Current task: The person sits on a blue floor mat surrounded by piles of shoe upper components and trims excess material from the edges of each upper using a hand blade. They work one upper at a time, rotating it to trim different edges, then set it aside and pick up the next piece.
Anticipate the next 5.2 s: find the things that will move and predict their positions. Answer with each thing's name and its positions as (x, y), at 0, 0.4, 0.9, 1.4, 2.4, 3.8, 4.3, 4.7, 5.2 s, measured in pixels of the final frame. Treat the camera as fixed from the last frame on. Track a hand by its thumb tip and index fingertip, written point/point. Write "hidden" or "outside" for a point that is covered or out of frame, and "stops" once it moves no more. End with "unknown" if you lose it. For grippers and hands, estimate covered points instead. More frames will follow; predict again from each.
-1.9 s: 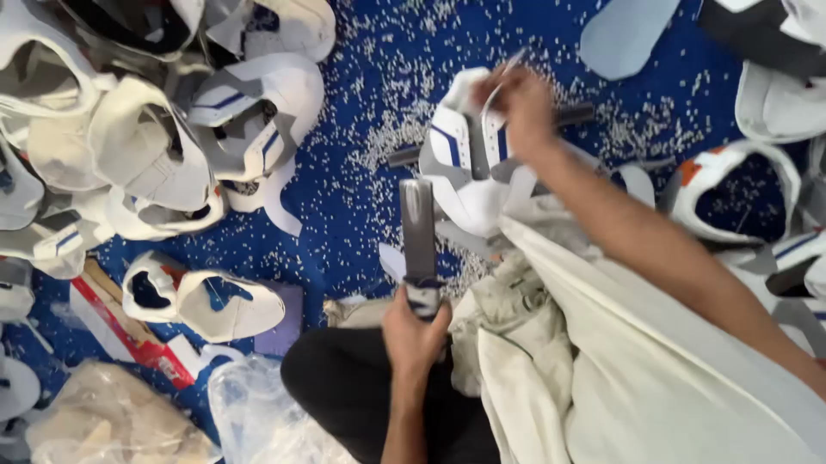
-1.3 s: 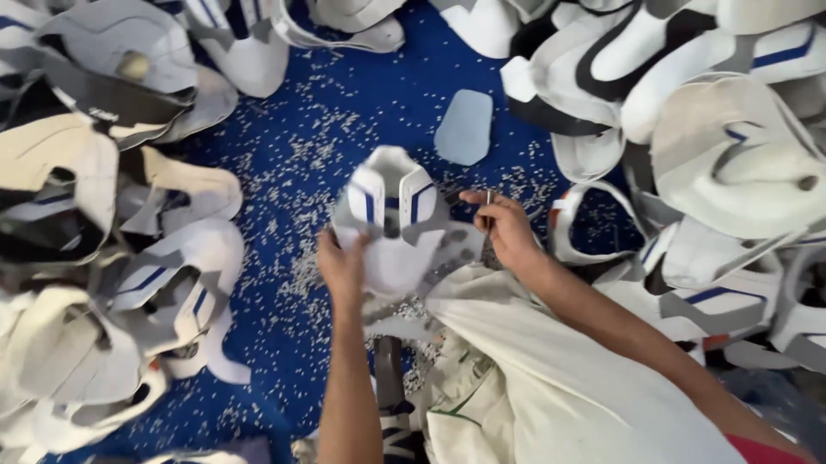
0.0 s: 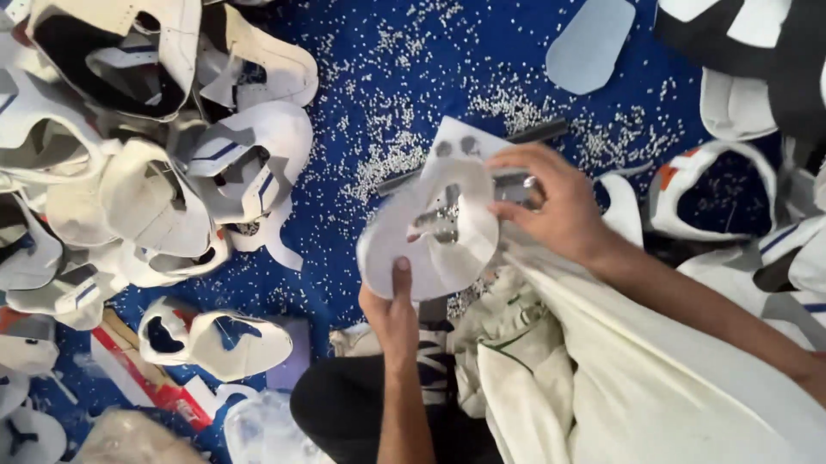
flat metal striking bar with wrapped handle: (434, 338) (434, 338) (434, 338) (407, 332) (430, 282) (419, 265) (426, 266) (421, 271) (428, 253)
thin metal hole punch: (530, 191) (503, 191) (476, 191) (456, 192) hidden (452, 210) (456, 197) (447, 201) (435, 206)
white and grey shoe upper with blue stripes: (432, 232) (416, 138) (445, 200) (435, 215) stops
left hand: (397, 263)/(405, 250) (386, 173)/(392, 139) (455, 282)/(465, 244) (437, 351)/(407, 312) (461, 332)/(436, 316) (459, 308)/(435, 302) (463, 309)/(435, 304) (452, 313)/(429, 313) (459, 306)/(427, 282)
right hand: (490, 210)/(487, 166) (450, 131)/(431, 99) (499, 230)/(481, 217) (449, 201)/(448, 200) (461, 237)/(435, 232) (456, 213)/(445, 206) (455, 198)/(444, 198) (447, 206)/(430, 199) (441, 204)/(437, 196)

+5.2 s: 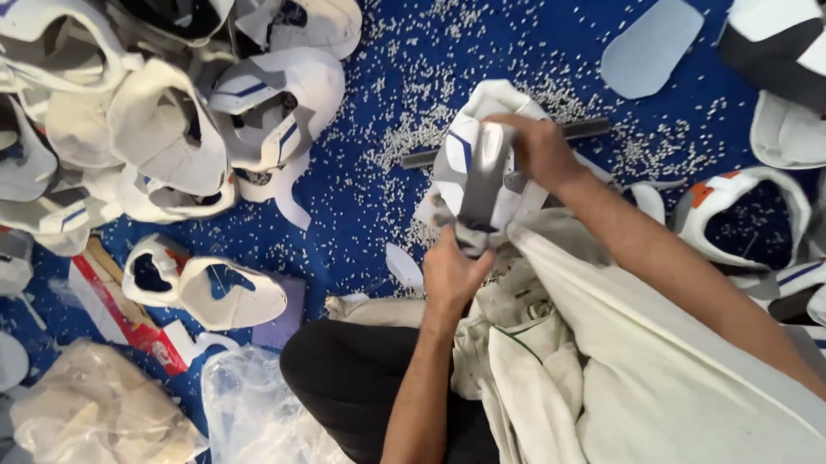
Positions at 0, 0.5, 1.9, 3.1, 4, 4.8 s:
flat metal striking bar with wrapped handle: (483, 189) (339, 322) (436, 261) (398, 222) (467, 279) hidden
thin metal hole punch: (482, 140) (469, 143) (461, 157) (479, 85) (678, 103) hidden
white and grey shoe upper with blue stripes: (493, 152) (493, 152) (493, 152) (493, 152) (505, 124) hidden
black and white shoe upper: (778, 45) (778, 45) (778, 45) (778, 45) (778, 45) (547, 209)
left hand: (491, 254)/(461, 223) (456, 341)/(420, 328) (464, 258)/(435, 255) (462, 274)/(429, 269) (484, 144)/(443, 128) (526, 222)/(542, 214)
right hand: (492, 138)/(488, 129) (465, 153)/(460, 156) (469, 150)/(464, 158) (474, 76)/(470, 81) (672, 90)/(667, 80) (503, 167)/(495, 176)

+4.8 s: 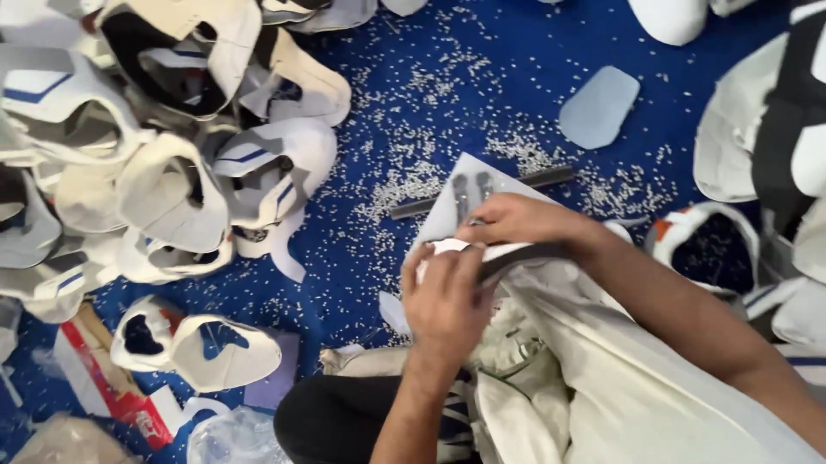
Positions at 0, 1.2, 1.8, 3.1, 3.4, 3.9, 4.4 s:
flat metal striking bar with wrapped handle: hidden hidden (436, 341) (329, 349) (447, 266) (449, 258) (448, 253)
thin metal hole punch: hidden hidden (462, 201) (466, 187) (456, 220) (460, 205) hidden
black and white shoe upper: (497, 258) (460, 191) (450, 202) stops
left hand: (488, 271)/(498, 263) (477, 278)/(482, 255) (455, 382)/(422, 342) (433, 360)/(399, 352) (465, 309)/(440, 292) (465, 298)/(443, 280) (462, 298)/(437, 279)
right hand: (466, 225)/(461, 233) (501, 245)/(480, 220) (459, 209)/(457, 210) (462, 188)/(456, 194) (462, 221)/(443, 213) (467, 205)/(449, 201) (464, 203)/(446, 195)

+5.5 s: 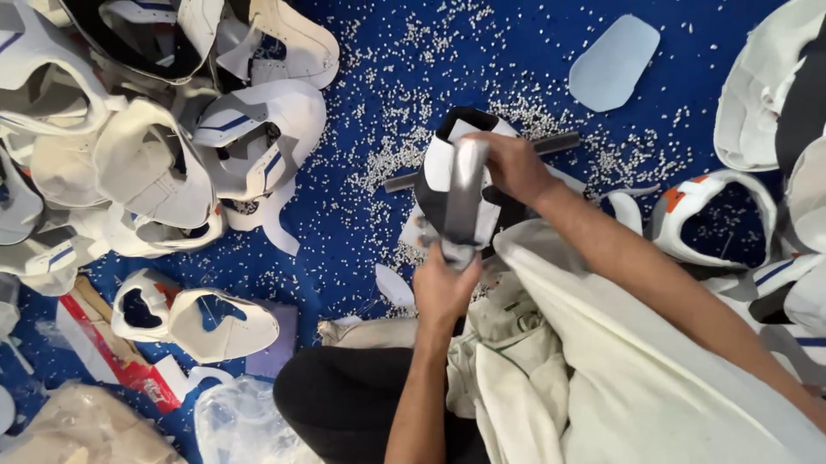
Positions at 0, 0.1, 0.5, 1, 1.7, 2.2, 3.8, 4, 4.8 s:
flat metal striking bar with wrapped handle: (463, 204) (448, 221) (363, 288) (437, 246) (427, 242) (425, 235) (424, 283) (441, 302) (441, 302)
thin metal hole punch: hidden (502, 117) (459, 170) (465, 173) (464, 167) (463, 156) (528, 105) (601, 134) hidden
white shoe upper with blue stripes and orange heel: (716, 219) (716, 219) (716, 219) (716, 219) (716, 219) (716, 219) (716, 219) (716, 219) (599, 227)
left hand: (479, 266)/(448, 240) (473, 273)/(450, 263) (437, 328)/(405, 323) (457, 290)/(436, 283) (457, 286)/(433, 279) (458, 279)/(434, 277) (446, 340)/(417, 327) (438, 285)/(413, 260) (393, 253)/(377, 231)
right hand: (479, 154)/(467, 143) (501, 109)/(494, 117) (454, 174)/(447, 177) (459, 176)/(450, 178) (456, 168)/(451, 174) (455, 158)/(453, 165) (535, 88)/(521, 102) (600, 127)/(580, 125) unknown

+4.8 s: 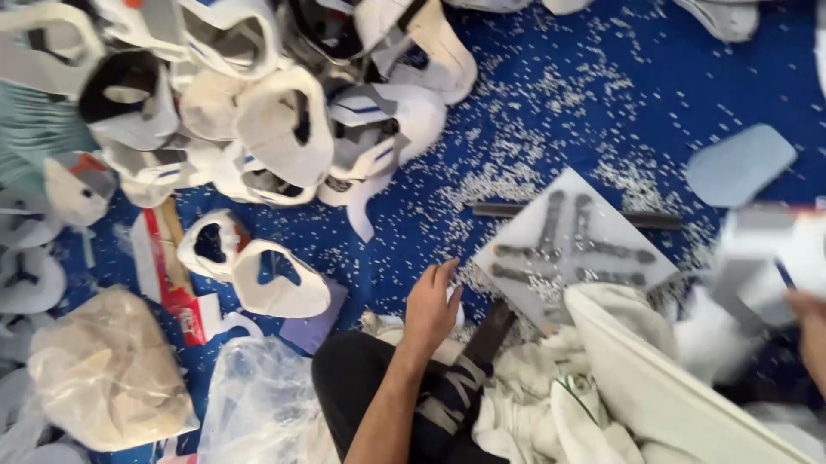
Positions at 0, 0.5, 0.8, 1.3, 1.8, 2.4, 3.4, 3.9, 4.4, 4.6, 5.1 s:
flat metal striking bar with wrapped handle: (475, 354) (475, 354) (475, 354) (475, 354) (475, 354) (487, 343) (521, 280) (367, 363) (494, 272) (426, 388) (435, 355)
thin metal hole punch: hidden hidden hidden hidden hidden (558, 226) (560, 216) (561, 211) (573, 204) (563, 213) (557, 208)
white shoe upper with blue stripes and orange heel: (705, 315) (571, 277) (562, 275) (566, 222) (563, 209) (567, 221) stops
left hand: (462, 280)/(453, 255) (553, 285)/(565, 270) (510, 263)/(509, 244) (521, 244)/(538, 233) (550, 305)/(553, 269) (489, 395)/(466, 334) (524, 333)/(504, 318) (503, 373)/(438, 326) (528, 333)/(498, 310) (521, 339)/(490, 312) (532, 327)/(506, 302)

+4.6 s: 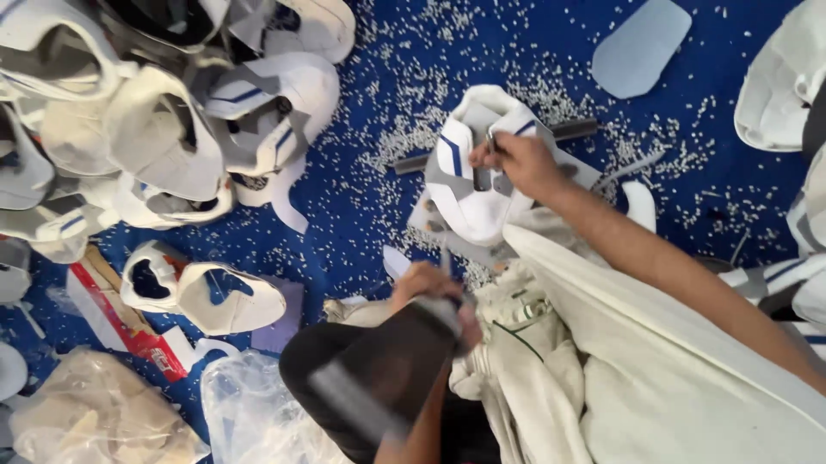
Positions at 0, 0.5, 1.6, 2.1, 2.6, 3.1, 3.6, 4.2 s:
flat metal striking bar with wrapped handle: (387, 367) (411, 329) (362, 389) (420, 242) (330, 446) (335, 318) (408, 240) (350, 313)
thin metal hole punch: (492, 144) (483, 141) (504, 104) (532, 92) (457, 167) (459, 147) (462, 129) (461, 123)
left hand: (470, 295)/(433, 276) (477, 281)/(445, 262) (472, 330)/(434, 306) (457, 285)/(435, 278) (429, 421)/(377, 387) (441, 328)/(405, 319) (453, 289)/(426, 284) (449, 296)/(397, 283)
right hand: (492, 154)/(479, 154) (487, 146)/(475, 145) (500, 99)/(494, 106) (525, 81)/(518, 91) (458, 174)/(449, 174) (455, 147)/(450, 151) (452, 142)/(452, 147) (455, 125)/(450, 127)

